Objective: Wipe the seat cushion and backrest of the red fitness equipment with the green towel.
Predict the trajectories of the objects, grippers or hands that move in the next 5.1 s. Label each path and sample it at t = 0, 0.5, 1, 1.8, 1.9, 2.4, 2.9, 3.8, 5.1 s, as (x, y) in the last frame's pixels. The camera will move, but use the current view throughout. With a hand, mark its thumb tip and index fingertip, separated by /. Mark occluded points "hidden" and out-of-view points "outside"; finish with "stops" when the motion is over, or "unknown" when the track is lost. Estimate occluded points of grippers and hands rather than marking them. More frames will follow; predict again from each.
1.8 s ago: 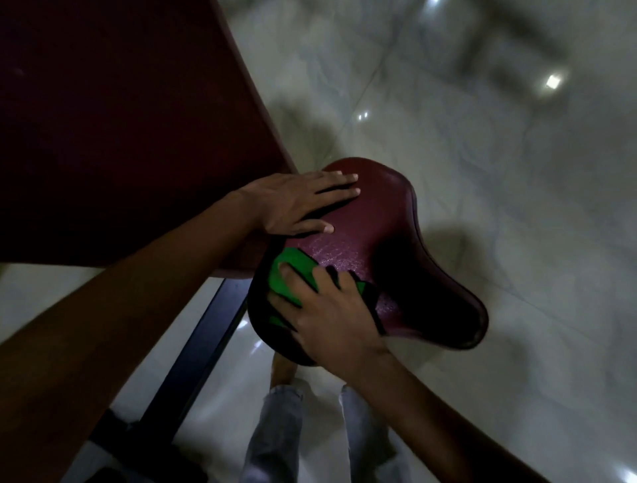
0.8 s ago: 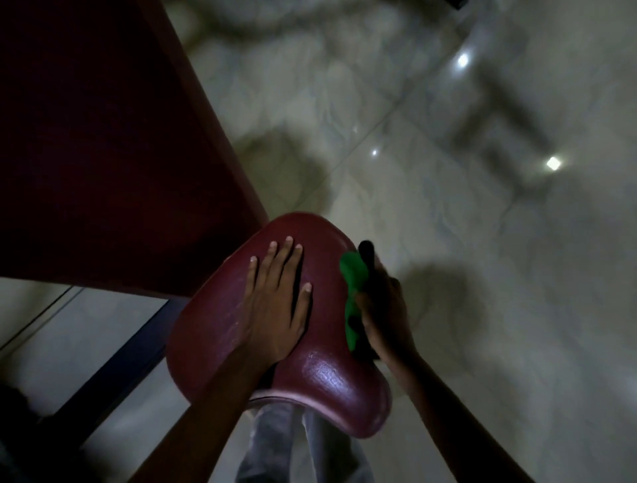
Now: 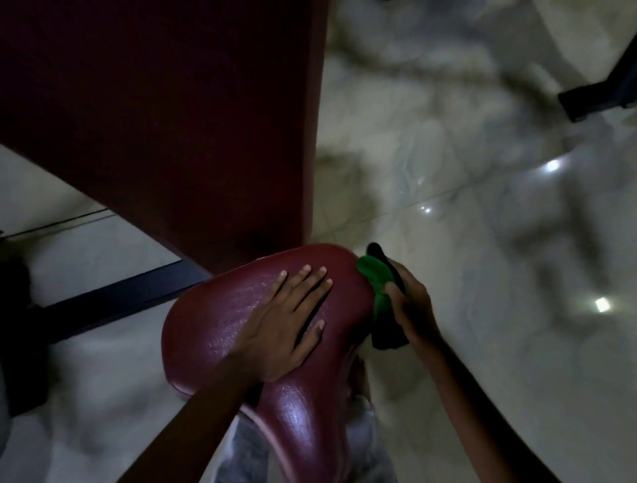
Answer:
green and black towel: (381, 294) (344, 248) (296, 255) (198, 286) (176, 307) (169, 324) (157, 354) (171, 407) (209, 418)
left hand: (323, 317)/(326, 278) (309, 316)/(281, 288) (303, 322)/(265, 300) (298, 346)/(265, 329) (299, 347)/(271, 332) (297, 364)/(265, 347) (299, 370)/(273, 350) (308, 367)/(266, 354) (299, 356)/(257, 384)
right hand: (378, 279)/(375, 251) (332, 230)/(320, 228) (260, 244)/(270, 232) (155, 302)/(156, 275) (140, 321)/(134, 297) (143, 334)/(129, 329) (135, 370)/(125, 359) (155, 421)/(154, 420) (204, 437)/(203, 447)

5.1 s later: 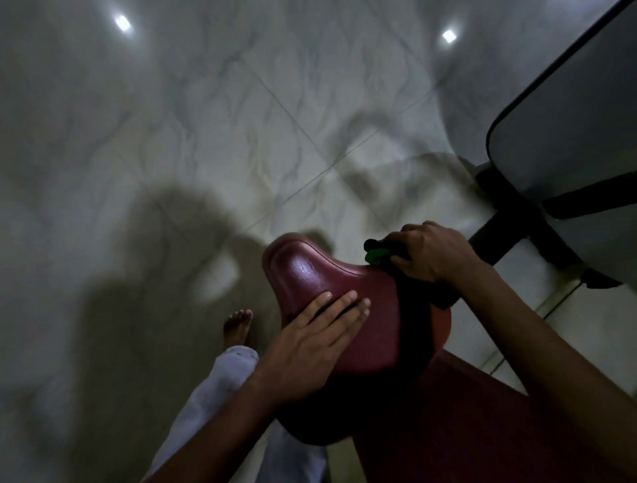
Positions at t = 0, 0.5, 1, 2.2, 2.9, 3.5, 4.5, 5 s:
green and black towel: (384, 259) (368, 272) (326, 251) (247, 284) outside hidden hidden hidden
left hand: (334, 341)/(362, 305) (335, 354)/(343, 314) (329, 362)/(329, 319) (267, 368)/(257, 325) unknown
right hand: (384, 249)/(378, 235) (348, 252)/(343, 244) (313, 229)/(305, 222) (239, 295)/(211, 261) outside unknown

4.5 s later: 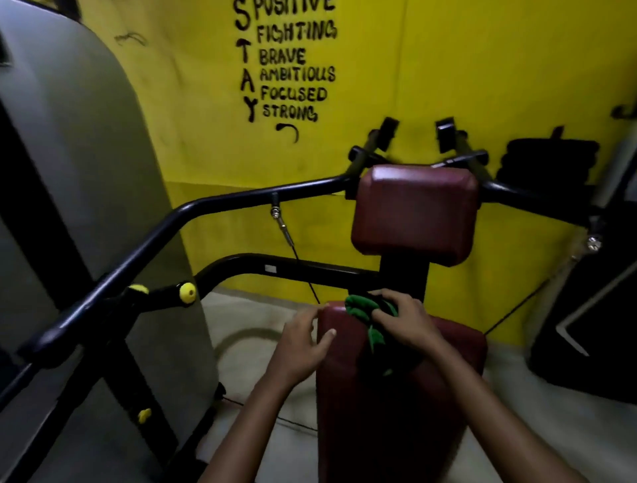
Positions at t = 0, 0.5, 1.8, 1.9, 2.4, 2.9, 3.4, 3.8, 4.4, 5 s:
green and black towel: (374, 327) (400, 249) (416, 162) (410, 162) (473, 213) (471, 241) (461, 270) (441, 265) (451, 188) (432, 196)
left hand: (332, 326)/(330, 303) (349, 246)/(348, 224) (379, 203)/(370, 174) (388, 195)/(378, 172) (428, 174)/(425, 160) (430, 173)/(426, 162) (429, 173)/(428, 160) (422, 178)/(432, 158) (393, 185)/(398, 163) (380, 203)/(377, 173)
right hand: (371, 310)/(366, 292) (404, 237)/(404, 212) (415, 155)/(414, 140) (412, 154)/(411, 138) (473, 203)/(492, 181) (466, 236)/(485, 214) (459, 263)/(480, 257) (440, 264)/(447, 266) (440, 222)/(448, 183) (426, 228)/(413, 199)

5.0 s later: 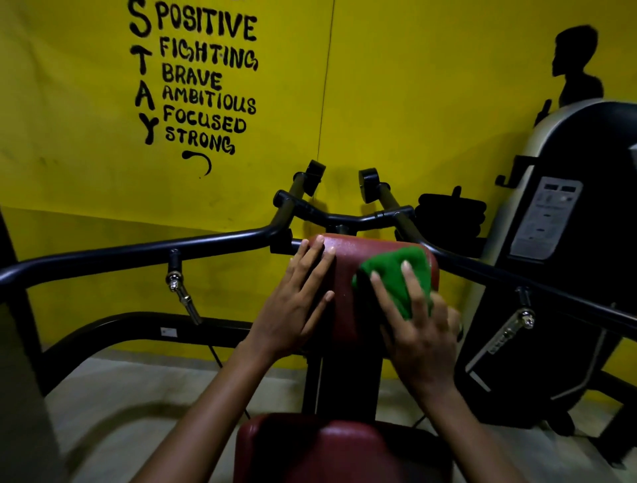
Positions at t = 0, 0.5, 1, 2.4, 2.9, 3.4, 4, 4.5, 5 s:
green and black towel: (395, 282) (382, 257) (370, 247) (330, 292) (310, 291) (303, 315) (305, 271) (299, 280) (300, 320)
left hand: (332, 288)/(326, 247) (329, 299)/(321, 254) (325, 307)/(315, 260) (304, 431)/(297, 413) (298, 443)/(293, 416) (299, 448)/(292, 409) (294, 457)/(289, 413) (292, 465)/(287, 415) (292, 464)/(288, 416)
right hand: (387, 320)/(375, 287) (373, 283)/(366, 246) (361, 275)/(353, 239) (326, 303)/(301, 284) (308, 313)/(286, 294) (295, 331)/(281, 319) (270, 297)/(269, 283) (256, 327)/(258, 315) (289, 350)/(285, 342)

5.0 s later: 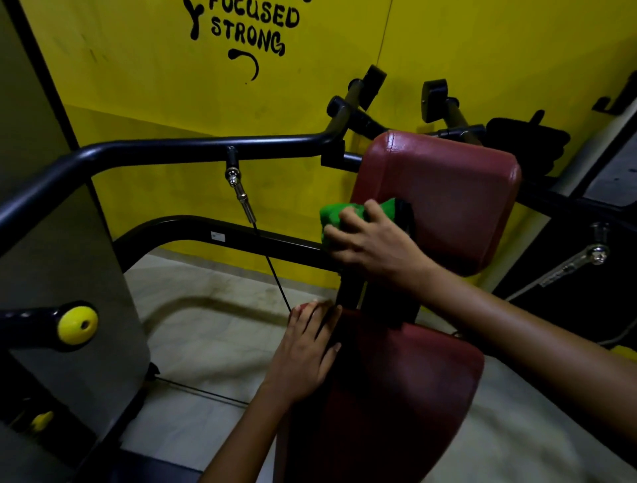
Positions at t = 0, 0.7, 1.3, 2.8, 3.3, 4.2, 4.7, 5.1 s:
green and black towel: (360, 219) (366, 324) (362, 323) (463, 334) (458, 331) (453, 352) (315, 320) (306, 332)
left hand: (338, 342)/(336, 306) (335, 342)/(319, 301) (328, 350)/(307, 295) (419, 281)/(457, 262) (427, 258)/(456, 232) (406, 249)/(445, 226) (398, 248)/(436, 225) (397, 245)/(435, 225)
right hand: (348, 245)/(342, 239) (364, 348)/(352, 312) (359, 353)/(346, 312) (444, 366)/(464, 323) (444, 351)/(465, 318) (420, 379)/(444, 329) (290, 338)/(284, 318) (282, 364)/(271, 348)

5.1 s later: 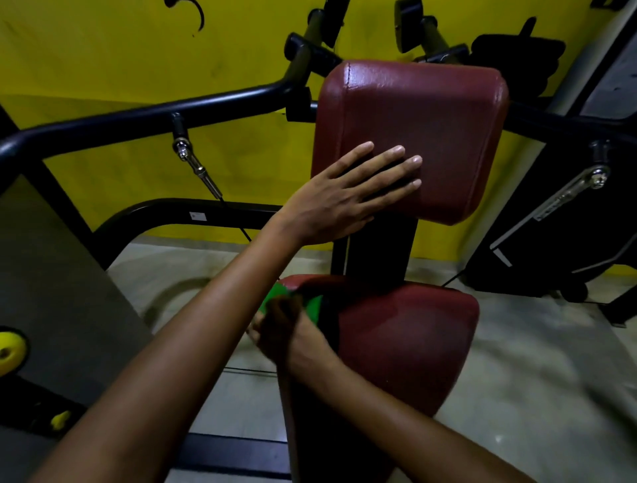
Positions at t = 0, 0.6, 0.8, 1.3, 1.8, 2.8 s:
green and black towel: (292, 307) (346, 346) (374, 325) (402, 338) (430, 369) (438, 426)
left hand: (372, 201)/(412, 172) (322, 260)/(343, 238) (318, 297)/(332, 273) (319, 299)/(334, 274) (340, 325)/(343, 286) (396, 378)/(405, 348)
right hand: (270, 343)/(257, 329) (341, 368)/(313, 355) (368, 344)/(344, 327) (393, 367)/(388, 327) (414, 390)/(432, 348) (445, 417)/(452, 393)

